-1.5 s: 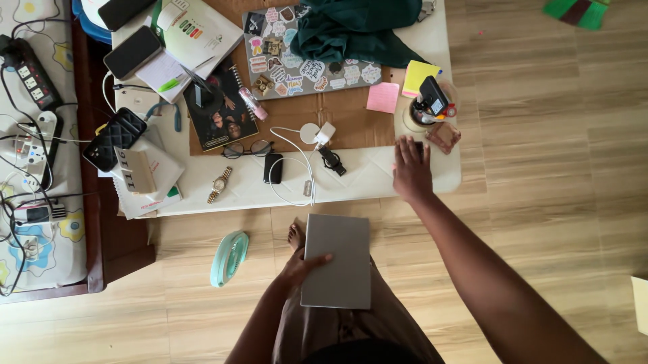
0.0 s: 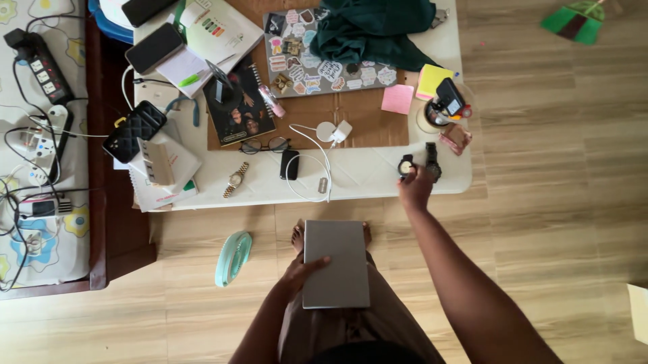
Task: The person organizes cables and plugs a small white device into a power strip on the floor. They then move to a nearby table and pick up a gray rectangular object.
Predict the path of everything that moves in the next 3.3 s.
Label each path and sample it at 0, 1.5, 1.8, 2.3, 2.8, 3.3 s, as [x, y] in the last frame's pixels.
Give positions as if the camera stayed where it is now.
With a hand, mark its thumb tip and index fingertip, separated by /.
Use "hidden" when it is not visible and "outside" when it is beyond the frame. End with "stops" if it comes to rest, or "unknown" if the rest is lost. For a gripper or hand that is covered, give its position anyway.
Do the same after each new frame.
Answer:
gray rectangular box: [336, 264] [311, 280] [303, 271] [318, 264] [329, 266] [353, 263]
gold metal wristwatch: [236, 180] hidden [255, 188] [399, 166] [398, 164] [402, 184]
left hand: [327, 259]/[329, 251] [301, 274]/[303, 264] [293, 268]/[295, 263] [308, 258]/[309, 254] [323, 263]/[320, 257] [346, 264]/[341, 251]
right hand: [410, 168]/[411, 167] [261, 195]/[250, 188] [262, 195]/[257, 186] [391, 164]/[399, 158] [395, 171]/[401, 163] [396, 206]/[394, 206]

